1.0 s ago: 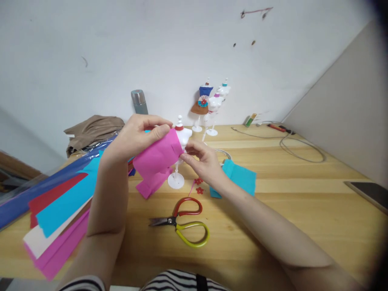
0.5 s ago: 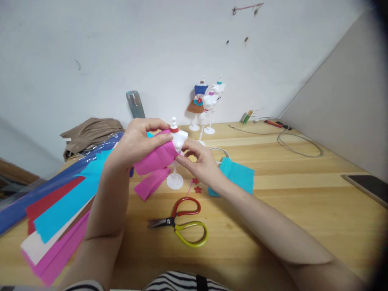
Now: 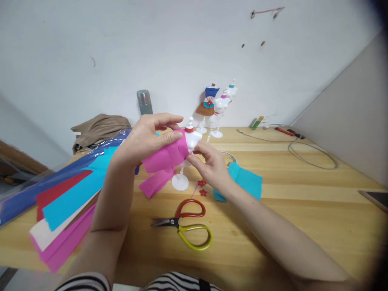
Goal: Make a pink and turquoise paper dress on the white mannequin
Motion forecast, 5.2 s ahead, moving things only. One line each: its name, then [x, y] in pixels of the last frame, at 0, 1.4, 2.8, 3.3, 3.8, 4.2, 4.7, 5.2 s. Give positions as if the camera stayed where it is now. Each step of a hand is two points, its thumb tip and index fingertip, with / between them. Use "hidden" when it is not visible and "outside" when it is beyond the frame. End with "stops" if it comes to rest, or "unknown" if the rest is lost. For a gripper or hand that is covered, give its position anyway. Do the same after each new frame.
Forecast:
white mini mannequin with red collar: [186, 155] [214, 154] hidden [201, 163] [203, 165] [202, 165] [200, 162] [197, 163]
wide pink crepe paper piece: [167, 154] [216, 118] [186, 132] [193, 139] [196, 141] [197, 142] [194, 133] [196, 137]
left hand: [182, 135]/[183, 124] [188, 141]/[197, 132] [165, 121]/[161, 85] [173, 128]/[184, 129] [174, 141]/[182, 150] [177, 144]/[188, 154] [169, 133]/[186, 126] [176, 147]/[185, 153]
right hand: [185, 154]/[182, 150] [205, 142]/[197, 139] unknown

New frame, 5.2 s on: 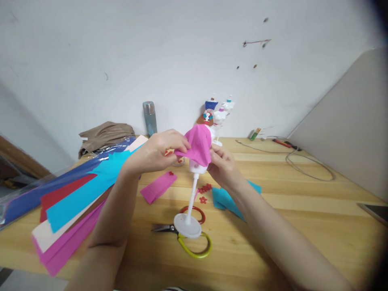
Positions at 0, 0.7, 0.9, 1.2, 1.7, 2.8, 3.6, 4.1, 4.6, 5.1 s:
white mini mannequin with red collar: [198, 168] [196, 169] [192, 168] [189, 166] [193, 165] [203, 157] [200, 159] [200, 159] [203, 159] [203, 157]
wide pink crepe paper piece: [197, 145] [184, 152] [186, 152] [184, 152] [177, 159] [195, 148] [194, 149] [194, 150] [194, 143] [199, 142]
left hand: [179, 152]/[187, 158] [152, 141]/[166, 145] [166, 145]/[177, 148] [174, 140]/[182, 138] [165, 133]/[163, 143] [182, 140]/[183, 130] [183, 145]/[182, 138] [186, 153]/[194, 131] [181, 146]/[187, 126] [185, 154]/[191, 123]
right hand: [207, 151]/[202, 156] [202, 153]/[195, 152] [196, 156]/[192, 156] [190, 162]/[185, 157] [195, 161]/[191, 158] [207, 151]/[204, 149] [205, 151]/[201, 148] [205, 151]/[200, 147] [208, 148]/[204, 144] [211, 146]/[207, 145]

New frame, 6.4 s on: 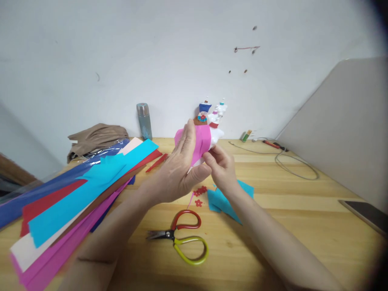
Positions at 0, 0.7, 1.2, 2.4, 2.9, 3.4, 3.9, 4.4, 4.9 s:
white mini mannequin with red collar: [198, 161] [187, 167] [187, 168] [187, 168] [190, 166] [197, 158] [188, 168] [187, 168] [187, 165]
wide pink crepe paper piece: [198, 141] [182, 151] [183, 153] [184, 152] [190, 152] [189, 147] [187, 155] [188, 153] [186, 152]
left hand: [217, 167]/[197, 120] [178, 157]/[175, 142] [186, 155]/[184, 136] [176, 145]/[177, 130] [181, 153]/[184, 154] [183, 165]/[188, 165] [178, 159]/[176, 166] [185, 158]/[188, 160] [183, 157]/[190, 157]
right hand: [201, 151]/[197, 149] [189, 159]/[186, 158] [188, 160]/[185, 158] [190, 159]/[190, 158] [195, 158]/[194, 156] [194, 159]/[193, 155] [191, 160]/[190, 157] stops

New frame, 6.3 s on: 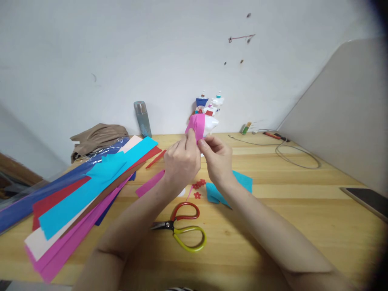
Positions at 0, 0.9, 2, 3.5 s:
white mini mannequin with red collar: [199, 145] [190, 153] [194, 151] [190, 155]
wide pink crepe paper piece: [196, 127] [191, 132] [189, 131] [184, 138]
left hand: [194, 142]/[192, 130] [187, 127]/[182, 143] [186, 143]/[187, 148] [180, 164]/[189, 150]
right hand: [196, 140]/[198, 143] [192, 143]/[194, 146] [190, 143]/[193, 147] [189, 147]/[192, 148]

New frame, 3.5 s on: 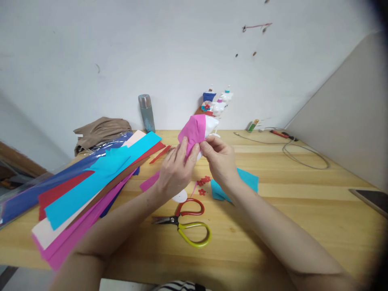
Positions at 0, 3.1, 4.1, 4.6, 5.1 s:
white mini mannequin with red collar: [198, 150] hidden hidden hidden [198, 186]
wide pink crepe paper piece: [193, 133] hidden [170, 190] [175, 190] [174, 190]
left hand: [188, 160]/[197, 145] [142, 145]/[157, 148] [140, 172]/[153, 160] [153, 167]/[158, 160] [149, 168]/[149, 170]

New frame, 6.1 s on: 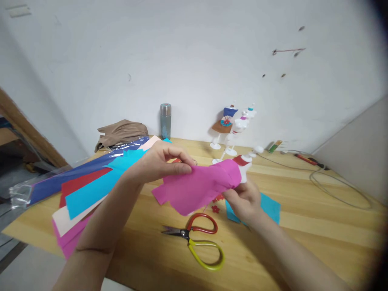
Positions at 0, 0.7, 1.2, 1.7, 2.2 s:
white mini mannequin with red collar: [216, 185] [206, 187] [208, 180] [204, 181] [203, 181]
wide pink crepe paper piece: [200, 185] [206, 182] [195, 177] stops
left hand: [197, 172]/[192, 172] [215, 166]/[205, 167] [201, 152]/[196, 161] [202, 159]/[191, 165] [207, 157]/[194, 165]
right hand: [216, 186]/[210, 177] [214, 185]/[204, 176] [213, 176]/[205, 168] [208, 178]/[200, 169] [208, 178]/[201, 170]

